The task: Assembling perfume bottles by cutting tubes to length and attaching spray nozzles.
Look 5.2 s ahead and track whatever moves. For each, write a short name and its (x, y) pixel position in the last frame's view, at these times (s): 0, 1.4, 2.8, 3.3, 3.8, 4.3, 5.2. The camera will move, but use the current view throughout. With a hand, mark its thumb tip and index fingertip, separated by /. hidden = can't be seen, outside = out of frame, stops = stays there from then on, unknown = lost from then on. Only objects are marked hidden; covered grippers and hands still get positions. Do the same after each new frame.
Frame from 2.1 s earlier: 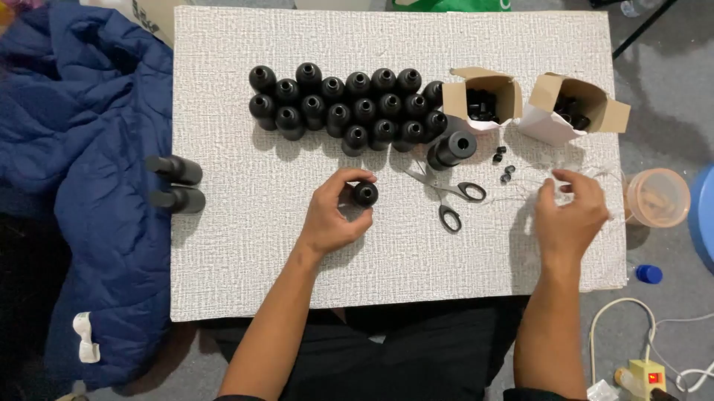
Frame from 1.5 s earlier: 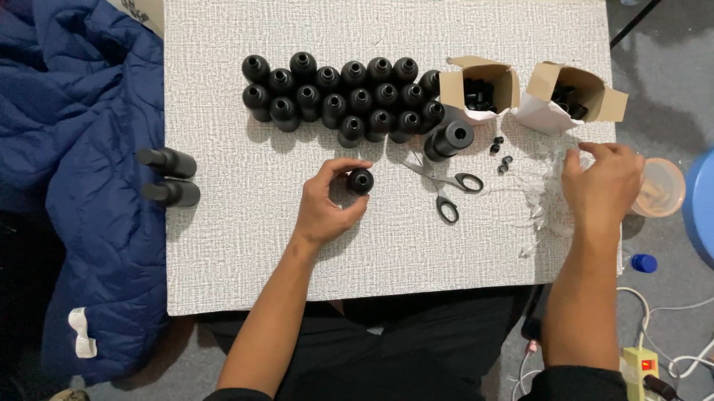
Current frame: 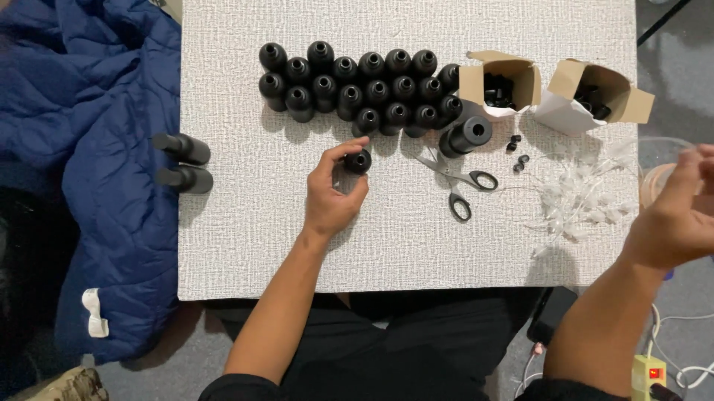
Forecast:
black-handled scissors: (456, 180) (456, 178) (400, 214) (392, 210) (385, 207) stops
left hand: (363, 181)/(361, 149) (385, 189)/(396, 178) (380, 180)/(386, 180) stops

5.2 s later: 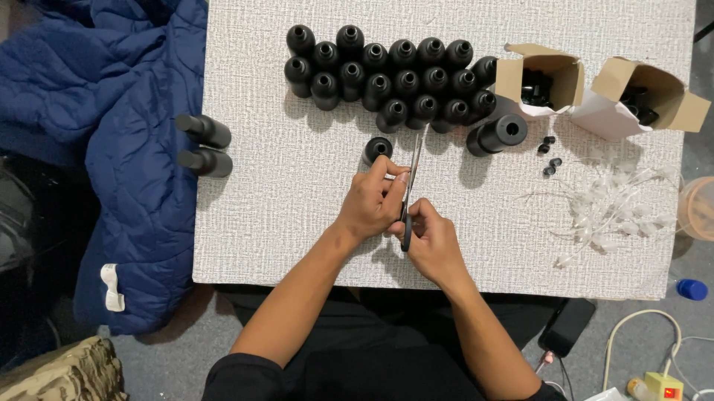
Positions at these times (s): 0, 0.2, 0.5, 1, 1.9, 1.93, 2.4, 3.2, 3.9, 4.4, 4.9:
clear spray pump with tube: hidden hidden hidden hidden (389, 228) (389, 228) (390, 231) (384, 236) (387, 218) (439, 176) (477, 128)
black-handled scissors: (408, 203) (407, 203) (408, 203) (409, 202) (471, 184) (471, 183) (472, 176) (468, 175) (478, 178) stops
left hand: (401, 175)/(406, 176) (403, 178)/(406, 180) (403, 178)/(406, 180) (404, 176)/(406, 179) (404, 176)/(412, 185) (404, 176)/(412, 185) (405, 177)/(412, 187) (408, 180)/(414, 189) (382, 170)/(390, 163) (369, 164)/(358, 150) (396, 159)/(379, 136)
right hand: (387, 223)/(405, 225) (387, 224)/(406, 225) (387, 225)/(407, 225) (387, 225)/(407, 226) (478, 212)/(490, 205) (480, 211)/(491, 204) (486, 198)/(488, 191) (466, 182)/(473, 175) (381, 238)/(387, 212) (434, 180)/(441, 161) (486, 116)/(496, 111)

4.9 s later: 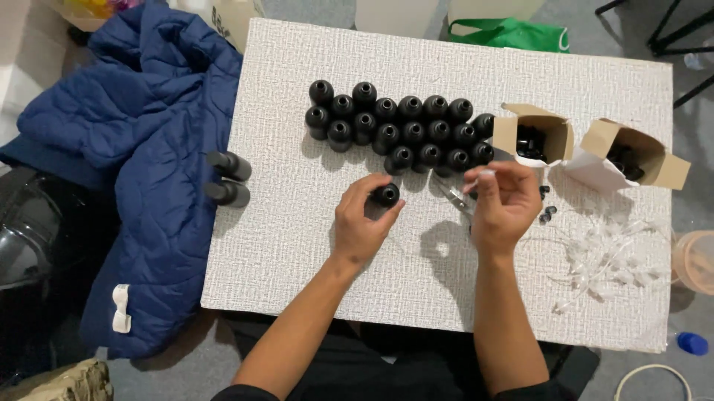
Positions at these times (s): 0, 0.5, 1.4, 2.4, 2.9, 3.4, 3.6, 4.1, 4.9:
clear spray pump with tube: (477, 179) (468, 186) (450, 191) (423, 191) (419, 194) stops
left hand: (404, 202)/(389, 182) (411, 207)/(397, 183) (416, 213)/(404, 186) (412, 210)/(401, 182) (412, 208)/(401, 181) (414, 210)/(403, 182) stops
right hand: (485, 169)/(494, 165) (465, 184)/(483, 174) (451, 191)/(457, 189) (435, 192)/(436, 190) (428, 195)/(432, 191) (418, 195)/(420, 189) stops

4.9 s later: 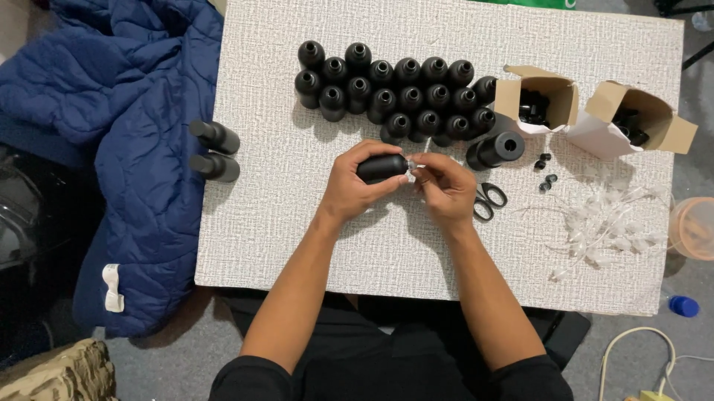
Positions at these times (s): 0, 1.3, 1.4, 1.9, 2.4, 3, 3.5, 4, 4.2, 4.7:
small black nozzle collar: hidden hidden hidden hidden hidden (434, 161) (420, 164) (417, 168) (419, 167) (414, 172)
left hand: (407, 182)/(401, 154) (406, 171)/(403, 157) (404, 169)/(401, 158) (401, 171)/(400, 161) (399, 169)/(405, 157) (401, 168)/(404, 157) (405, 172)/(407, 160) (413, 183)/(409, 160) (413, 190)/(405, 160) (412, 191)/(403, 161)
right hand: (413, 168)/(415, 162) (464, 152)/(451, 150) (515, 121)/(505, 115) (539, 115)/(536, 101) (552, 105)/(551, 83) (434, 168)/(438, 154) (419, 174)/(430, 160) (416, 175)/(423, 165) (418, 175)/(426, 164) (414, 179)/(420, 167)

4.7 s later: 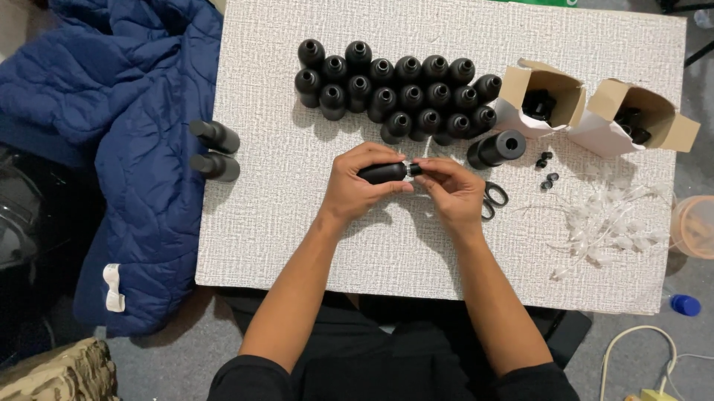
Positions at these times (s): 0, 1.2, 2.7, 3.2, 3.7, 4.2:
left hand: (413, 189)/(404, 159) (410, 189)/(406, 172) (407, 190)/(406, 176) (404, 181)/(400, 167) (406, 186)/(402, 174) (406, 186)/(403, 175)
right hand: (415, 176)/(422, 165) (406, 182)/(416, 193) (406, 183)/(406, 183) (407, 181)/(410, 166) (404, 182)/(408, 184) (404, 183)/(409, 181)

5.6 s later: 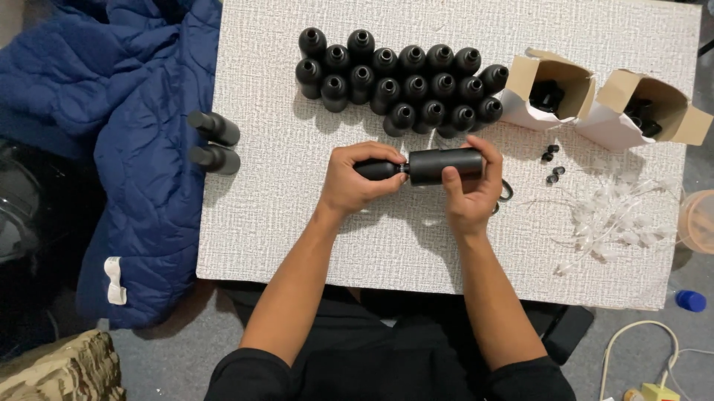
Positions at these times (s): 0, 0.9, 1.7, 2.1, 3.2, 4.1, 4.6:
small black perfume bottle: (376, 169) (380, 186) (370, 193) (373, 196) (376, 203) (383, 170) (392, 166)
clear spray pump with tube: (402, 168) (403, 192) (398, 198) (400, 200) hidden (408, 154) (406, 153)
black cylindrical pressing tool: (445, 166) (441, 194) (435, 203) (436, 204) (431, 205) (523, 154) (518, 147)
left hand: (406, 178)/(401, 163) (389, 171)/(383, 181) (348, 147)/(392, 131) (370, 163)/(396, 142) (378, 174)/(406, 166) (401, 190)/(403, 149) (414, 184)/(406, 143)
right hand: (448, 167)/(472, 139) (437, 195)/(462, 180) (464, 184)/(422, 198) (474, 170)/(419, 195) (457, 175)/(414, 194) (509, 170)/(551, 131) (500, 151)/(556, 117)

